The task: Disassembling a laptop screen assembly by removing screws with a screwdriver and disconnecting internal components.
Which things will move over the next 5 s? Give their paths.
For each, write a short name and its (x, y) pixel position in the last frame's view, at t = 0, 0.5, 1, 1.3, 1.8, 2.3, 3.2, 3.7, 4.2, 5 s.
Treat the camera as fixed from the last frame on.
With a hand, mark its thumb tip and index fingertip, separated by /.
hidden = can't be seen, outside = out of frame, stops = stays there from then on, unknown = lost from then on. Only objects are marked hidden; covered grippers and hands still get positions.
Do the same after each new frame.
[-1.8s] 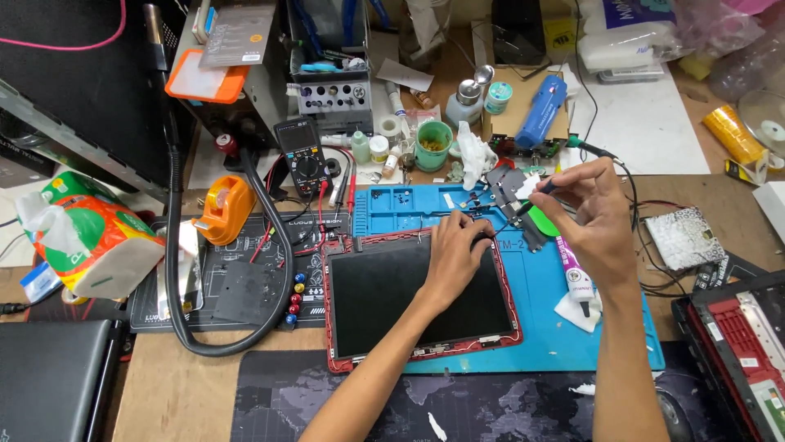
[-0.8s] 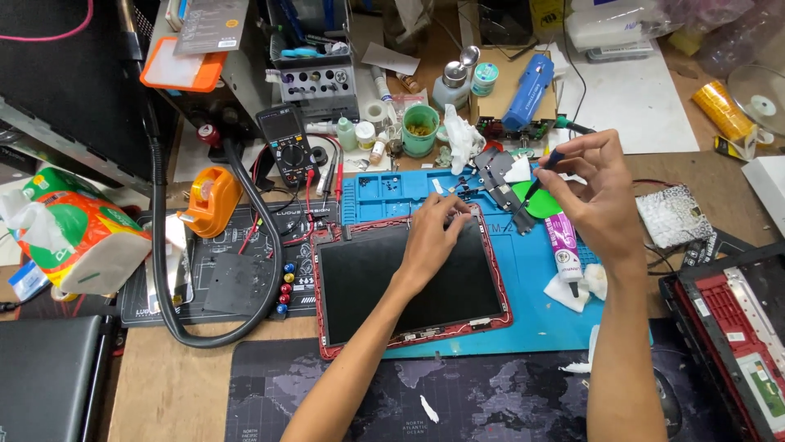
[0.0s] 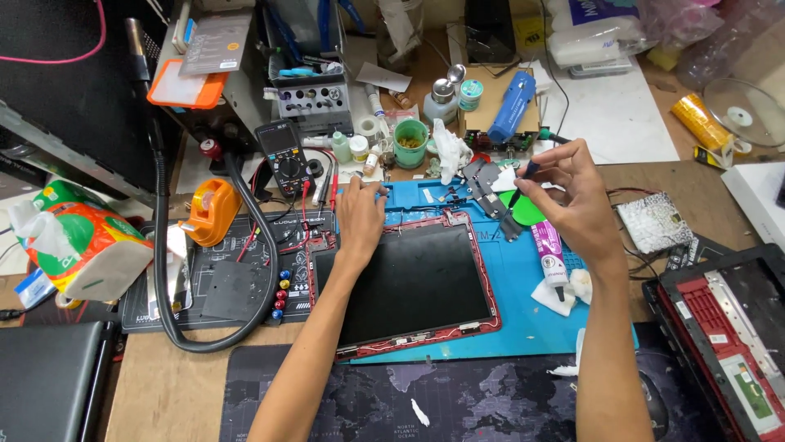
dark blue precision screwdriver: (524, 182) (520, 183) (510, 182) (506, 180) (406, 183) (302, 208) (287, 205) stops
left hand: (382, 198)/(383, 195) (379, 197)/(380, 194) (342, 216)/(344, 217) (318, 228)/(325, 224) (293, 248)/(299, 212) (297, 256)/(292, 212) (321, 238)/(318, 236) stops
right hand: (519, 184)/(537, 159) (515, 187)/(535, 159) (502, 189)/(521, 156) (497, 187)/(515, 153) (406, 182)/(429, 149) (303, 210)/(305, 176) (273, 203)/(284, 186) (275, 203)/(272, 185) (282, 203)/(280, 187) (283, 202)/(280, 182)

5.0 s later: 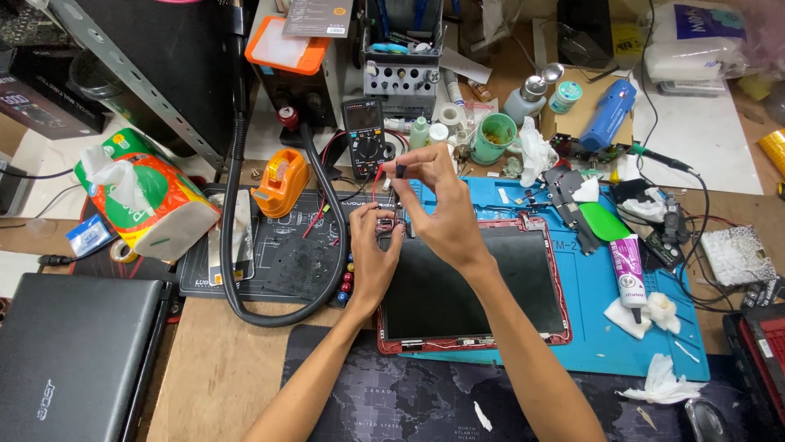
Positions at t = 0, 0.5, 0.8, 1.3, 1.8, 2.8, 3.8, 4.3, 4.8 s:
dark blue precision screwdriver: (399, 183) (399, 183) (402, 182) (398, 188) (398, 185) (423, 166) (609, 186) (615, 193) (619, 188)
left hand: (400, 227)/(394, 217) (399, 225)/(392, 215) (399, 226)/(392, 215) (399, 228)/(392, 216) (398, 228)/(392, 216) (395, 224)/(392, 221) (399, 222)/(399, 222) (419, 213)/(416, 211) (454, 189)/(456, 187)
right hand: (393, 182)/(398, 161) (393, 184)/(402, 164) (398, 186)/(406, 166) (392, 190)/(401, 165) (388, 192)/(397, 160) (424, 162)/(440, 133) (610, 173)/(629, 144) (615, 185)/(634, 158) (616, 186)/(633, 160)

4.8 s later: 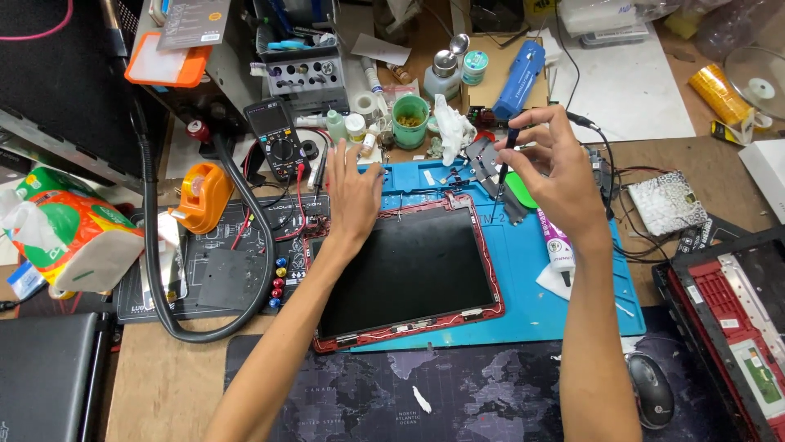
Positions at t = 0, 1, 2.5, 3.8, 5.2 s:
dark blue precision screwdriver: (507, 156) (445, 155) (402, 212) (436, 198) (431, 195)
small black hinge piece: hidden hidden (382, 196) (383, 220) (393, 201)
left hand: (379, 178)/(380, 175) (316, 214)/(317, 201) (381, 193)/(385, 194) (382, 215)/(384, 222) (399, 209)/(407, 195)
right hand: (504, 154)/(513, 125) (446, 171)/(438, 141) (390, 219)/(383, 213) (399, 225)/(396, 216) (395, 217)/(395, 209)

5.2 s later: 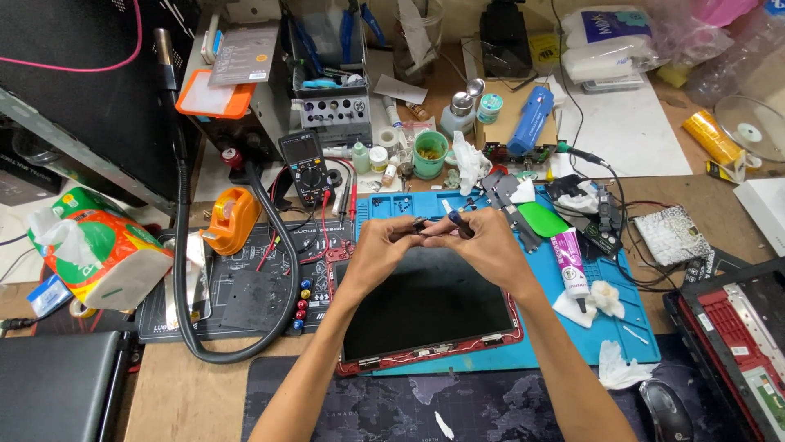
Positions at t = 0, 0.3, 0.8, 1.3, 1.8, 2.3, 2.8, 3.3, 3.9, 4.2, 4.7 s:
dark blue precision screwdriver: (459, 222) (464, 221) (471, 214) (477, 212) (473, 218) (565, 187) (579, 191) (555, 195) (552, 190) (542, 194) (507, 188)
small black hinge piece: (421, 227) (420, 226) (426, 221) (431, 222) (433, 226) (507, 188) hidden hidden hidden hidden hidden
left hand: (425, 235)/(433, 222) (429, 237)/(436, 224) (429, 235)/(435, 214) (430, 234)/(437, 209) (431, 236)/(441, 214) (448, 242)/(457, 216) (495, 246)/(504, 230) (506, 250)/(515, 235) (465, 239)/(472, 228) (463, 245)/(470, 234) (463, 237)/(469, 222)
right hand: (424, 242)/(423, 235) (427, 240)/(426, 232) (435, 232)/(434, 221) (439, 225)/(439, 216) (445, 228)/(442, 225) (512, 192)/(519, 181) (561, 206)/(557, 204) (551, 215)/(547, 210) (559, 207)/(547, 184) (520, 203)/(530, 154) (501, 188)/(525, 167)

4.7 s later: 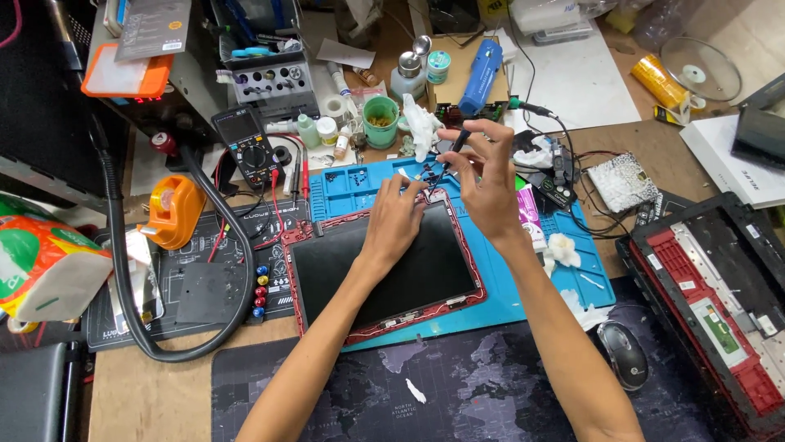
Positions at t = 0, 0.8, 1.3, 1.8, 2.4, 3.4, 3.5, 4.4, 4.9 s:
dark blue precision screwdriver: (454, 150) (448, 138) (444, 134) (445, 135) (441, 139) (441, 134) (440, 136) (457, 123) (448, 158)
left hand: (421, 205)/(425, 189) (427, 197)/(426, 196) (430, 198)/(427, 198) (430, 198)/(427, 197) (430, 198)/(428, 198) (429, 198)/(428, 197) (430, 198)/(428, 197) (418, 184)/(413, 187) (373, 175)/(367, 179)
right hand: (448, 150)/(468, 126) (435, 132)/(459, 117) (442, 123)/(450, 109) (439, 127)/(453, 113) (434, 133)/(450, 114) (439, 133)/(445, 110) (429, 138)/(446, 111) (468, 107)/(489, 80) (435, 162)/(438, 149)

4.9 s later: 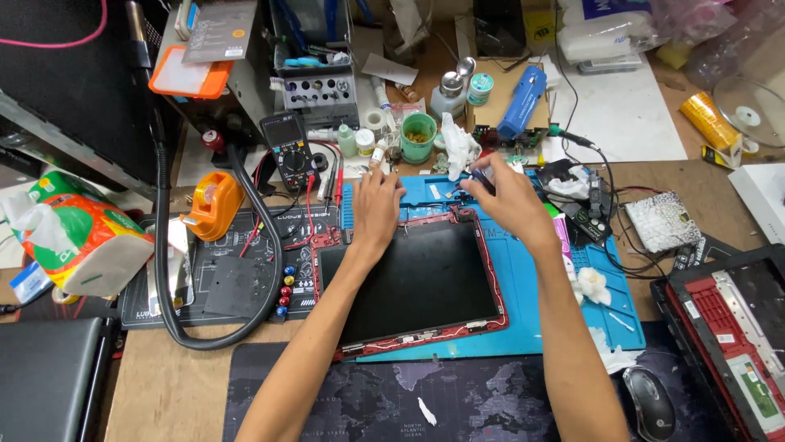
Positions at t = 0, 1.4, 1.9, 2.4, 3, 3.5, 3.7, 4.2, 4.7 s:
dark blue precision screwdriver: (482, 179) (472, 181) (448, 199) (444, 197) (445, 196) (448, 194) stops
small black hinge piece: hidden (437, 191) (414, 208) (409, 198) stops
left hand: (405, 188)/(398, 192) (433, 215)/(441, 196) (416, 207)/(420, 199) (413, 201)/(405, 174) (410, 199)/(406, 176) (410, 197)/(408, 175) (411, 197)/(409, 174) (411, 197)/(411, 173) (410, 198)/(413, 179)
right hand: (469, 182)/(473, 169) (440, 198)/(443, 188) (416, 215)/(414, 204) (417, 206)/(411, 201) (421, 202)/(412, 197) (425, 200)/(415, 196) stops

